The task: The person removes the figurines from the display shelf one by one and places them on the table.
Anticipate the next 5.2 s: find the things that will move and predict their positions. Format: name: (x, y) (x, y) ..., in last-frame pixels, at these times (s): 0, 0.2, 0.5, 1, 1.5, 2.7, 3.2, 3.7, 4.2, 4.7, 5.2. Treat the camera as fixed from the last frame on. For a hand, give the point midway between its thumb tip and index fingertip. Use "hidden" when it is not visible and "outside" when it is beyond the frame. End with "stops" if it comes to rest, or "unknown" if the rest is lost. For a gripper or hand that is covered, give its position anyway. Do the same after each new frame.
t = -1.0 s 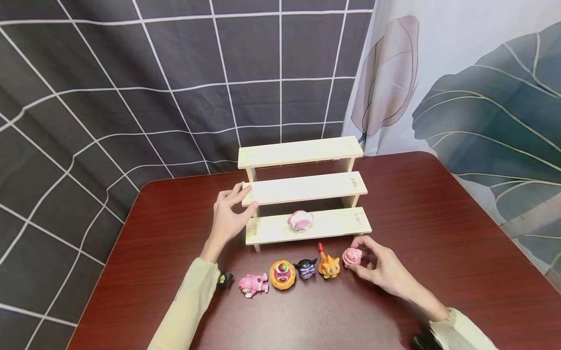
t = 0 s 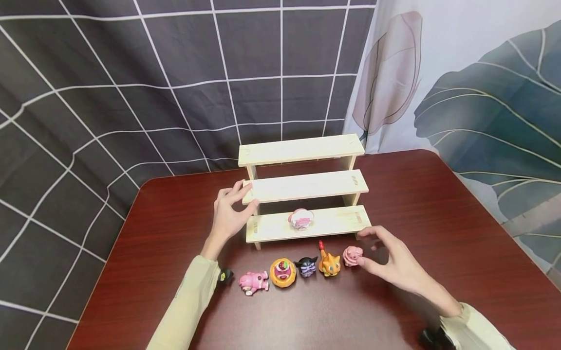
white and pink figurine: (301, 219) (301, 219) (301, 219) (301, 219) (301, 219) (301, 219) (302, 219) (308, 220) (316, 219) (329, 220) (343, 223)
right hand: (363, 249) (362, 239) (350, 227) (330, 217) (315, 217) (303, 217) (302, 220) (309, 220) (318, 220) (332, 221) (346, 224)

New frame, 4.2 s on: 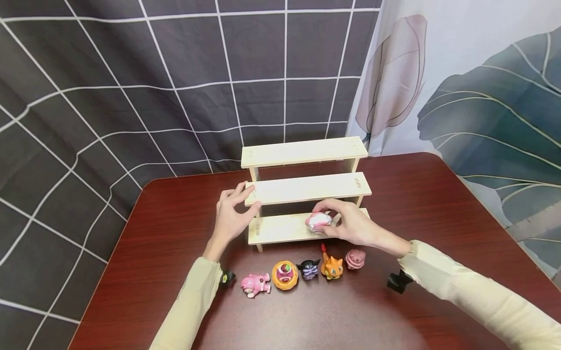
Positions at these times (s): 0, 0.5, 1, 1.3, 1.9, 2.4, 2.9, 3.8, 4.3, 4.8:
white and pink figurine: (319, 222) (332, 222) (346, 225) (357, 228) (374, 236) (383, 241) (385, 248) (380, 253) (380, 254) hidden
right hand: (321, 222) (335, 223) (350, 226) (358, 230) (377, 236) (386, 243) (387, 248) (382, 255) (380, 255) unknown

